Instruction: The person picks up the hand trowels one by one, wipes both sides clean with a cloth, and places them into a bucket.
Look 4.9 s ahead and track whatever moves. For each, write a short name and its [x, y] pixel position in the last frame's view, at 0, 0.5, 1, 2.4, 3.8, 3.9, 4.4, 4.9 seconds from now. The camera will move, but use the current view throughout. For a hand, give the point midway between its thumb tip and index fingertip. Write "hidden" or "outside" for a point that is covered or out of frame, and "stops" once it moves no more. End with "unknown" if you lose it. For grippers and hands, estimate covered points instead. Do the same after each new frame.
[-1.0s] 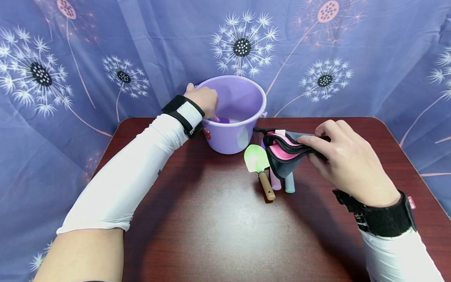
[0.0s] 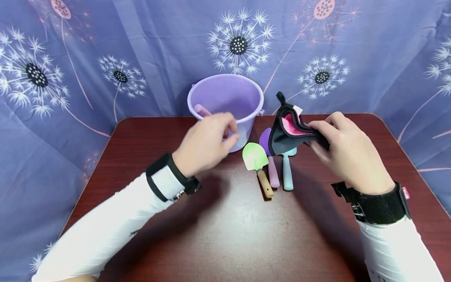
gray and pink cloth: [292, 132] [302, 127] [300, 130] [295, 132] [262, 154] [257, 158] [251, 162] [249, 164]
green trowel with wooden handle: [259, 167] [259, 167] [260, 167] [254, 164] [236, 158] [231, 159] [227, 160] [224, 161]
left hand: [238, 134] [257, 172] [263, 179] [240, 174] [221, 162] [223, 162] stops
right hand: [315, 133] [320, 132] [319, 135] [314, 137] [281, 149] [277, 151] [273, 153] [271, 154]

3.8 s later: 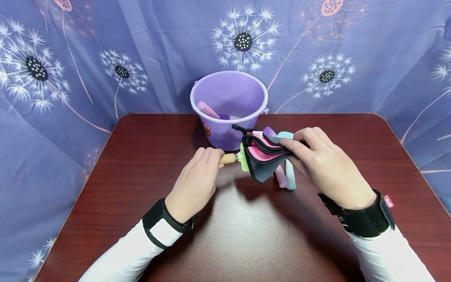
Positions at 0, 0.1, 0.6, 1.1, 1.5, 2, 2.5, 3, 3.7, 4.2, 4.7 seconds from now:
gray and pink cloth: [266, 154] [262, 157] [255, 161] [253, 164] [253, 164] [267, 147] [272, 144] [263, 153] [250, 164] [249, 168] [263, 154]
green trowel with wooden handle: [240, 157] [236, 158] [231, 159] [228, 160] [228, 163] [240, 152] [238, 147] [237, 150] [246, 142] [242, 139] [236, 141]
left hand: [225, 161] [226, 161] [227, 161] [228, 163] [229, 165] [222, 157] [219, 153] [221, 155] [226, 159] [221, 154] [216, 150]
right hand: [287, 148] [282, 151] [278, 152] [276, 154] [278, 152] [292, 141] [298, 140] [285, 148] [276, 156] [275, 159] [287, 148]

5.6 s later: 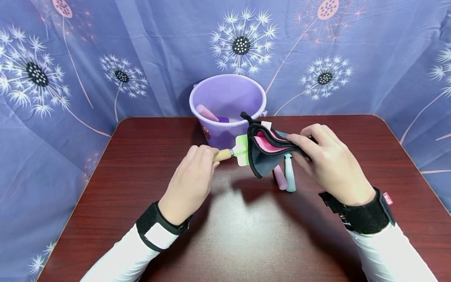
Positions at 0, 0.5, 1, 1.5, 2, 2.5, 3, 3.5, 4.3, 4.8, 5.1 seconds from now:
gray and pink cloth: [269, 147] [262, 154] [257, 156] [254, 149] [259, 148] [271, 140] [281, 135] [282, 133] [265, 143] [257, 146] [256, 147]
green trowel with wooden handle: [238, 151] [237, 160] [232, 164] [252, 171] [230, 156] [238, 148] [239, 146] [242, 152] [252, 167] stops
left hand: [220, 158] [227, 165] [230, 168] [228, 166] [225, 160] [218, 154] [218, 154] [223, 159] [235, 173] stops
right hand: [295, 143] [284, 149] [280, 150] [274, 154] [275, 159] [287, 150] [295, 144] [298, 141] [283, 151] [275, 155] [273, 157]

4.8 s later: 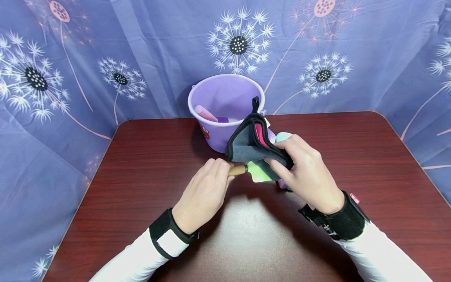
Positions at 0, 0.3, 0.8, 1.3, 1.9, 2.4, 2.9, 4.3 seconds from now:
gray and pink cloth: [256, 146] [254, 146] [258, 145] [275, 132] [293, 121] [293, 121] [282, 128] [270, 136]
green trowel with wooden handle: [252, 168] [250, 167] [244, 163] [242, 155] [242, 155] [243, 158] [245, 161] [250, 167]
left hand: [234, 175] [232, 173] [227, 165] [222, 161] [222, 162] [226, 166] [226, 172] [230, 180]
right hand: [273, 154] [272, 156] [275, 155] [293, 143] [310, 131] [311, 131] [304, 138] [290, 141]

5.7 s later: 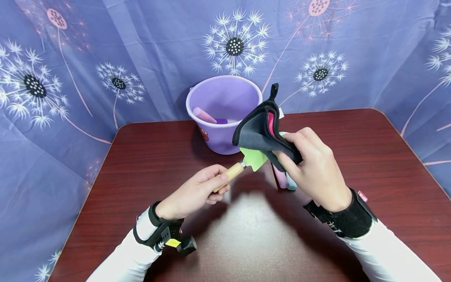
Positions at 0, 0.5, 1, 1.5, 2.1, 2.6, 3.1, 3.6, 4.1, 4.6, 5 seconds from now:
gray and pink cloth: [263, 136] [253, 146] [252, 147] [268, 133] [286, 120] [284, 121] [274, 129] [261, 139] [256, 144] [253, 147] [261, 138]
green trowel with wooden handle: [247, 161] [238, 168] [230, 173] [244, 155] [249, 157] [253, 163] [256, 168] [259, 174] [258, 175] [257, 172] [256, 168]
left hand: [231, 180] [229, 179] [230, 176] [231, 174] [234, 176] [235, 182] [236, 186] [239, 189] [238, 188] [240, 187] [235, 187]
right hand: [284, 144] [274, 154] [274, 156] [290, 141] [302, 130] [302, 132] [294, 138] [284, 145] [276, 153] [273, 155] [282, 146]

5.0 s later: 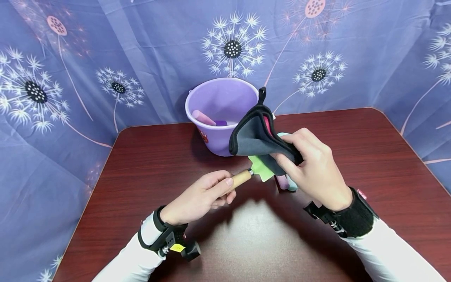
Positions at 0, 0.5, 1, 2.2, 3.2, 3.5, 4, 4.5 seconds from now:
gray and pink cloth: [259, 139] [275, 127] [274, 127] [253, 150] [263, 141] [269, 134] [277, 127] [279, 128]
green trowel with wooden handle: [255, 169] [253, 165] [250, 162] [224, 168] [235, 158] [240, 155] stops
left hand: [235, 188] [233, 184] [232, 180] [226, 174] [226, 171] [226, 171] [224, 169] [222, 169]
right hand: [280, 147] [293, 136] [295, 133] [276, 152] [286, 143] [290, 138] [297, 131] [297, 131]

